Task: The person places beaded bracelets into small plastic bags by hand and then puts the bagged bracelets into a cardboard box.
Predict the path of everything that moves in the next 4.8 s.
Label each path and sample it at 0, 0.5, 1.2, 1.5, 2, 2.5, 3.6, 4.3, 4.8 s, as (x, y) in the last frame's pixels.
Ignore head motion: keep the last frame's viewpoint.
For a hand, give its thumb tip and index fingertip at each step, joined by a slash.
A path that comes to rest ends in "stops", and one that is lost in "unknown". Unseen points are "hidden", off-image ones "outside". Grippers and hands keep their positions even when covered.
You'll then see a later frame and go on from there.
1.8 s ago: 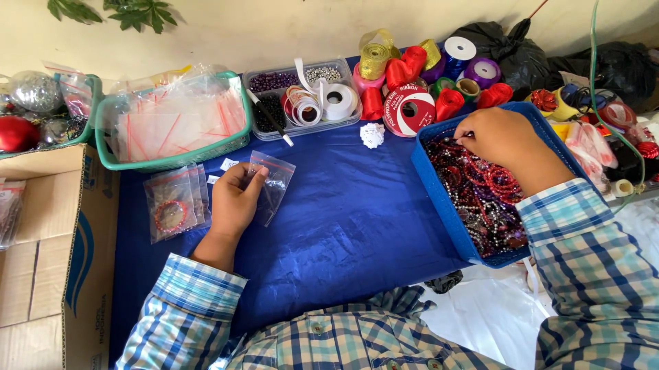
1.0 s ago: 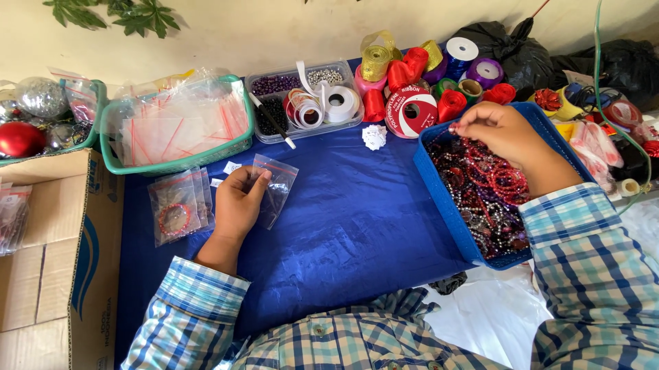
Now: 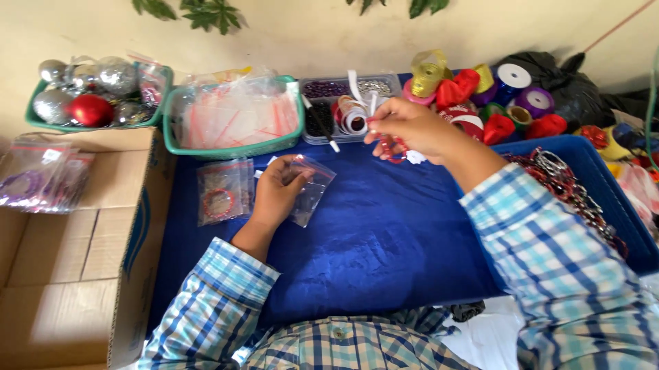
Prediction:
clear zip bag: (308, 190) (318, 197) (323, 204) (320, 205) (318, 198) (332, 190) (321, 198) (319, 177) (221, 176)
red beaded bracelet: (391, 147) (337, 149) (332, 172) (325, 184) (321, 192) (333, 196) (323, 206) (316, 191) (219, 189)
left hand: (308, 173)/(303, 160) (316, 180)/(313, 162) (320, 178)/(321, 167) (319, 178)/(321, 166) (313, 174)/(315, 164) (307, 169)/(311, 168) (312, 173)/(314, 172) (314, 183)/(306, 160) (211, 173)/(185, 155)
right hand: (375, 122)/(375, 122) (335, 129)/(330, 121) (333, 150)/(332, 145) (332, 160)/(319, 155) (327, 170)/(323, 161) (337, 163)/(334, 161) (327, 171)/(323, 170) (339, 158)/(334, 150) (334, 161)/(331, 154)

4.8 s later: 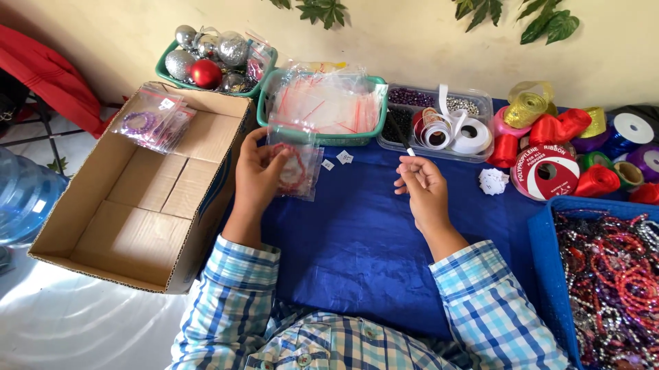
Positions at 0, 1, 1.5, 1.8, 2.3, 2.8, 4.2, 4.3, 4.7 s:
clear zip bag: hidden hidden hidden hidden (298, 92) (357, 104) (401, 165) stops
left hand: (287, 151)/(270, 130) (295, 148)/(292, 141) (297, 95)/(292, 81) (296, 96)/(283, 76) (302, 98)/(293, 94) (353, 107)/(354, 91) (380, 174)/(381, 175) (382, 175)/(382, 177) (385, 179)/(385, 180)
right hand: (403, 167)/(401, 160) (401, 168)/(399, 161) (400, 170)/(397, 165) (400, 171)/(396, 166) (399, 171)/(396, 167) (399, 169)/(397, 165) (383, 184)/(393, 173) (384, 183)/(393, 172) (395, 175)/(395, 171)

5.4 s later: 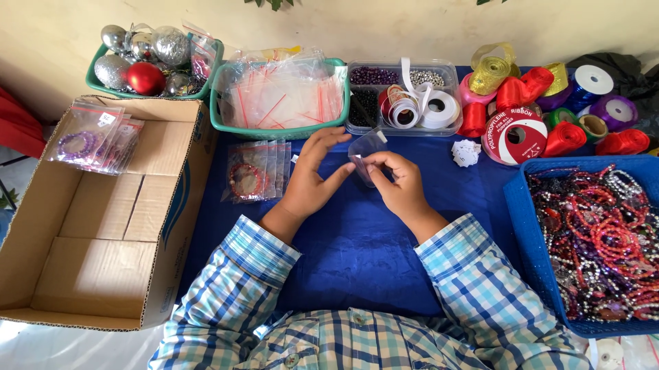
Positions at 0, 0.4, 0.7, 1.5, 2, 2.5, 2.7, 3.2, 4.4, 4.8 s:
clear zip bag: (367, 156) (360, 174) (361, 176) (362, 175) (363, 171) (363, 172) (365, 173) (371, 186) (340, 176) (340, 176)
black beaded bracelet: hidden hidden hidden hidden (563, 203) (577, 193) (581, 188) (528, 138) (396, 143) (402, 177)
purple and silver beaded bracelet: hidden hidden hidden hidden hidden hidden hidden (531, 187) (367, 187) (355, 184)
left hand: (351, 162)/(346, 138) (353, 174)/(346, 170) (352, 167)/(347, 167) (349, 165)/(345, 164) (349, 162)/(346, 161) (349, 162)/(346, 162) (350, 164)/(347, 162) (357, 179)/(354, 171) (359, 172)/(369, 164) (352, 164)/(359, 154)
right hand: (369, 166)/(366, 161) (371, 166)/(369, 161) (377, 163)/(367, 168) (526, 144)/(528, 143) (554, 212)/(552, 202) (582, 169)/(571, 169) (576, 153)/(563, 159) (554, 78)/(522, 88) (419, 91)/(397, 104) (413, 133)/(403, 147)

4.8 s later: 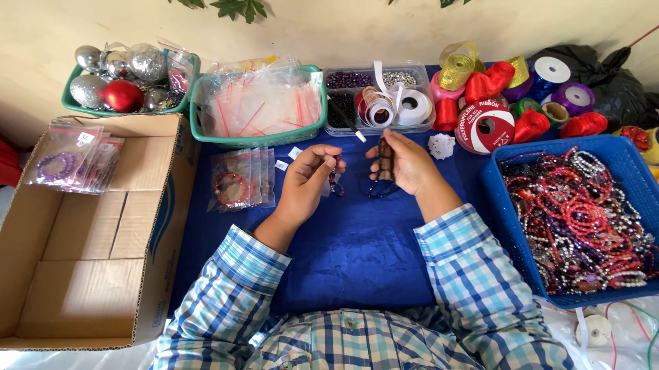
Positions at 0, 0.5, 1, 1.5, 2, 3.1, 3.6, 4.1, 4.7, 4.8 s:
black beaded bracelet: (381, 173) (348, 173) (360, 177) (363, 184) (365, 178) (358, 171) (344, 175) (335, 172) (340, 167) (340, 168)
purple and silver beaded bracelet: (336, 181) (454, 165) hidden hidden hidden hidden hidden hidden hidden hidden
left hand: (332, 162)/(338, 152) (472, 144)/(476, 114) (515, 178)/(524, 173) (351, 164)/(350, 150) (344, 190)/(350, 180) (338, 173)/(322, 186) (334, 160)/(332, 173) (332, 159)/(330, 172) (337, 168)/(342, 165) (337, 168)/(341, 167)
right hand: (388, 130)/(380, 143) (359, 158)/(351, 152) (361, 152)/(352, 156) (366, 147)/(360, 151) (375, 149)/(368, 148) (358, 158)/(365, 151) (345, 178)/(358, 160) (346, 174)/(344, 165) (349, 171)/(349, 152) (349, 171)/(349, 154)

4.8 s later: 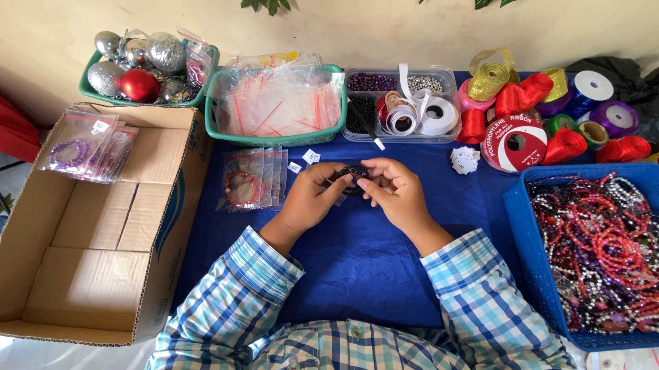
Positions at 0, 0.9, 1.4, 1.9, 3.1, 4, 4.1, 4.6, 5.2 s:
clear zip bag: (339, 197) (327, 187) (341, 192) (340, 190) (358, 196) stops
black beaded bracelet: (353, 179) (363, 169) (366, 167) (361, 171) (356, 181) (354, 199) stops
left hand: (349, 180)/(354, 177) (332, 186)/(327, 155) (345, 189)/(347, 163) (351, 193)/(347, 161) (340, 168)/(347, 169) (347, 178)/(351, 176) (348, 179)/(352, 176) (348, 179)/(351, 178) (344, 172)/(348, 172)
right hand: (362, 182)/(364, 164) (371, 170)/(375, 160) (375, 168)/(381, 158) (371, 173)/(376, 162) (381, 165)/(375, 170) (365, 179)/(362, 175) (362, 180)/(360, 176) (363, 180)/(362, 179) (371, 172)/(365, 172)

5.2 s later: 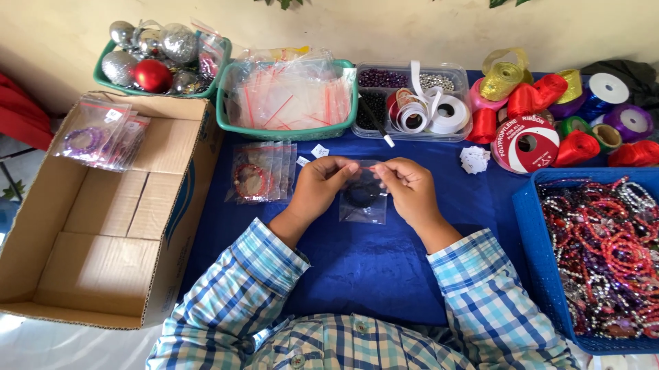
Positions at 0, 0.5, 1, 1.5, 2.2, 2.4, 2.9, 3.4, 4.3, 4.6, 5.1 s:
clear zip bag: (364, 194) (341, 166) (244, 169) (249, 177) (242, 175) stops
black beaded bracelet: (362, 192) (335, 171) (240, 177) stops
clear zip bag: hidden hidden hidden hidden hidden hidden (247, 102) (344, 137) (373, 173) (378, 180) (374, 181)
left hand: (354, 167)/(357, 168) (333, 173)/(321, 145) (237, 170)/(214, 149) (236, 170)/(232, 159) (253, 107)/(247, 96) (242, 103)/(238, 87) (246, 108)/(244, 104) (336, 128)/(332, 106) (364, 178)/(368, 155) (365, 174)/(362, 165) (364, 170)/(358, 170)
right hand: (380, 168)/(375, 168) (390, 159)/(389, 150) (380, 163)/(382, 153) (379, 162)/(380, 155) (380, 164)/(381, 158) (379, 165)/(380, 161) (378, 168)/(379, 164) (378, 170)/(382, 163) (383, 172)/(387, 166) (386, 176)/(380, 176) (380, 174)/(378, 169)

